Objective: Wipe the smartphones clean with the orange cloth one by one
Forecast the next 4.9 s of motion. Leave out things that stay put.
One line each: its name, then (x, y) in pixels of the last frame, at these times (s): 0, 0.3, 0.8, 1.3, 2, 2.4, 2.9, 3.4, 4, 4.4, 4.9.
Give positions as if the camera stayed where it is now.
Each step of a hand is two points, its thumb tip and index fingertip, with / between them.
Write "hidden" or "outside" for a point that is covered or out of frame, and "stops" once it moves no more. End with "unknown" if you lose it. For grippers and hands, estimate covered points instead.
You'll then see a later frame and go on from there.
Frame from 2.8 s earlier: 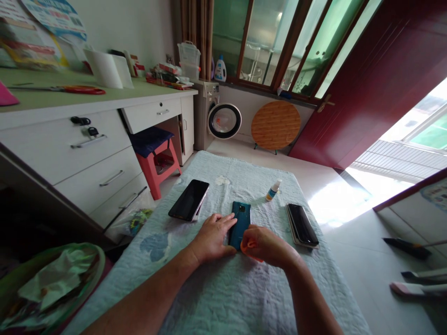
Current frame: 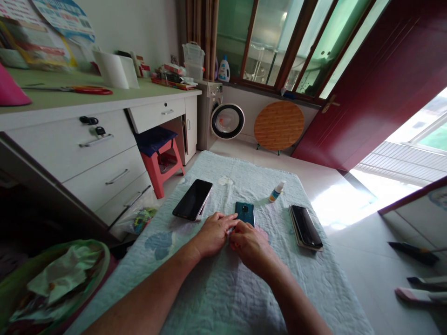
orange cloth: (234, 245) (235, 247) (237, 250) (243, 253) (265, 259) (262, 238) (255, 211) (249, 226) (259, 219) (263, 226) (268, 216)
left hand: (229, 234)/(242, 222) (230, 230)/(242, 219) (227, 232)/(241, 222) (236, 235)/(241, 222) (238, 245)/(241, 222) (239, 248)/(242, 221) (239, 249)/(241, 221) (240, 252)/(242, 221) (240, 251)/(242, 221) (239, 251)/(242, 221) (238, 226)/(241, 217)
right hand: (233, 243)/(231, 248) (234, 234)/(233, 238) (233, 249)/(233, 255) (238, 251)/(235, 255) (259, 247)/(256, 251) (256, 231)/(255, 234) (252, 210)/(247, 213) (248, 230)/(243, 233) (256, 219)/(250, 220) (260, 223)/(256, 223) (263, 217)/(261, 213)

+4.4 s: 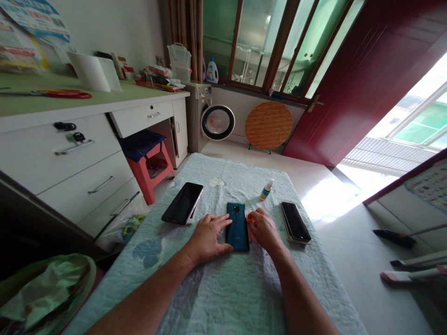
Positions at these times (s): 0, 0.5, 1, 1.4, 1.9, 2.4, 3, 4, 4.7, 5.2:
teal-backed smartphone: (237, 227) (237, 227) (236, 226) (235, 225) (232, 220) (221, 222) (229, 228) (232, 228) (236, 221) (236, 219)
orange cloth: (250, 224) (253, 215) (267, 217) stops
left hand: (231, 251)/(233, 222) (228, 227)/(232, 217) (230, 225)/(229, 216) (231, 227)/(229, 216) (232, 225)/(232, 217) (226, 214)/(229, 213) (225, 222)/(227, 214) (226, 227)/(228, 216) stops
right hand: (251, 222)/(247, 222) (254, 216)/(252, 212) (245, 225)/(243, 223) (244, 222)/(245, 213) (235, 220)/(234, 211) (221, 232)/(223, 217) (251, 225)/(245, 218) (239, 226)/(240, 219) (236, 235)/(241, 219) (236, 231)/(243, 213)

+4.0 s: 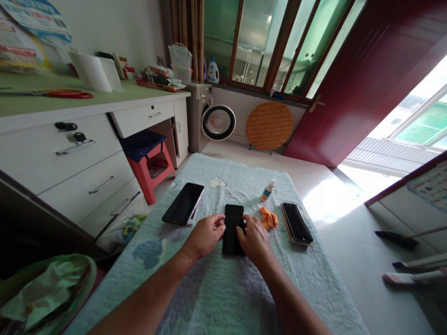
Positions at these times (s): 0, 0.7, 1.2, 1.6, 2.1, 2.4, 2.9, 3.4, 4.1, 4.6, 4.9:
teal-backed smartphone: (233, 229) (237, 222) (237, 220) (246, 217) (290, 207) (297, 214) (295, 215) (295, 215) (295, 216) (299, 220) (299, 220)
left hand: (227, 228)/(229, 217) (229, 229)/(231, 219) (229, 228)/(230, 218) (229, 229)/(229, 217) (228, 229)/(228, 217) (229, 228)/(227, 216) (228, 228)/(227, 216) (229, 229)/(228, 216) (228, 229)/(227, 217) (223, 219)/(227, 211) (207, 207)/(207, 194)
right hand: (240, 227)/(241, 219) (237, 236)/(242, 220) (237, 232)/(244, 214) (247, 229)/(251, 210) (286, 213)/(295, 201) (293, 217)/(304, 209) (289, 219)/(303, 209) (289, 220)/(303, 211) (290, 218)/(304, 210) (269, 214)/(270, 208) (266, 214)/(264, 214)

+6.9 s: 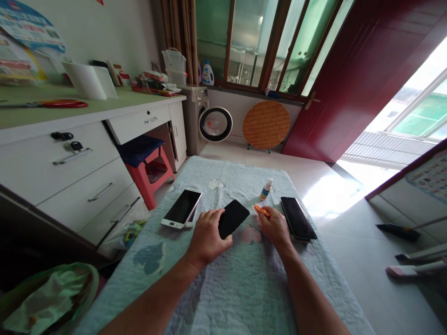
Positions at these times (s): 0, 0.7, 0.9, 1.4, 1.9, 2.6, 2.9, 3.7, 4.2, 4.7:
orange cloth: (261, 211) (254, 215) (249, 211) (237, 222) (234, 226) (241, 212) (239, 215) (243, 211) (243, 208) (232, 209)
black smartphone: (230, 220) (227, 225) (232, 229) (234, 231) (234, 230) (236, 227) (236, 227) (237, 226) (238, 229) (239, 234)
left hand: (227, 233)/(226, 211) (225, 254)/(224, 217) (229, 258)/(232, 221) (234, 255)/(233, 218) (234, 254)/(234, 219) (233, 250)/(232, 224) (234, 252)/(232, 225) (233, 251)/(233, 225) (234, 252)/(236, 227) (236, 253)/(238, 228)
right hand: (261, 212)/(259, 211) (254, 211)/(254, 210) (248, 214)/(248, 210) (242, 226)/(231, 225) (240, 230)/(232, 233) (242, 214)/(237, 211) (243, 219)/(235, 218) (244, 212)/(239, 214) (245, 211)/(238, 209) (234, 216)/(228, 210)

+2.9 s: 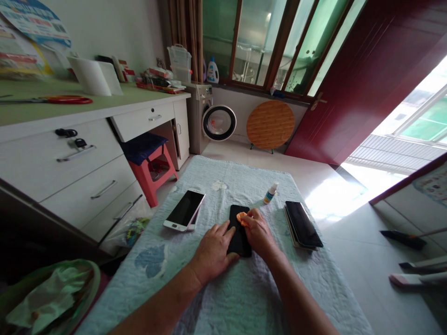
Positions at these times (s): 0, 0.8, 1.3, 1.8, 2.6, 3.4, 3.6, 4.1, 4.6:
orange cloth: (242, 219) (246, 214) (246, 211) (236, 212) (237, 210) (250, 211) (243, 212) (235, 222) (243, 212)
black smartphone: (240, 232) (240, 231) (242, 234) (243, 240) (242, 240) (244, 234) stops
right hand: (246, 223)/(238, 222) (247, 216)/(243, 217) (248, 215)/(241, 212) (237, 220)/(231, 213) (237, 219)/(230, 211) (253, 214)/(246, 213) (246, 217)/(238, 215) (237, 229)/(228, 230) (244, 216)/(239, 210)

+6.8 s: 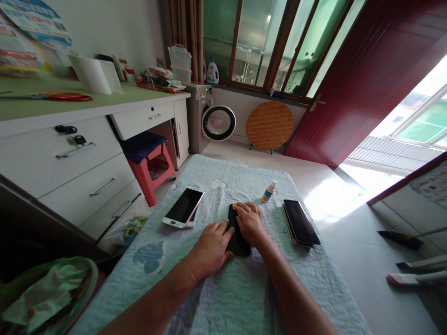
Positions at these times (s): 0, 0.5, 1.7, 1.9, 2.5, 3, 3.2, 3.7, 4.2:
orange cloth: (235, 207) (231, 208) hidden hidden (246, 210) (238, 210) (235, 216) (237, 213) (228, 226)
black smartphone: (237, 233) (237, 236) (237, 242) (237, 241) (239, 230) (238, 232) stops
left hand: (231, 253)/(235, 230) (231, 254)/(238, 230) (232, 254)/(232, 240) (234, 254)/(234, 238) (236, 255)/(233, 241) (235, 255)/(233, 241) (236, 255)/(234, 239) (233, 255)/(233, 240) (233, 256)/(229, 212)
right hand: (238, 217)/(232, 208) (235, 220)/(226, 210) (228, 218)/(225, 212) (228, 215)/(225, 210) (250, 216)/(241, 212) (242, 216)/(233, 215) (238, 222)/(230, 224) (241, 216)/(234, 213) (235, 228)/(227, 235)

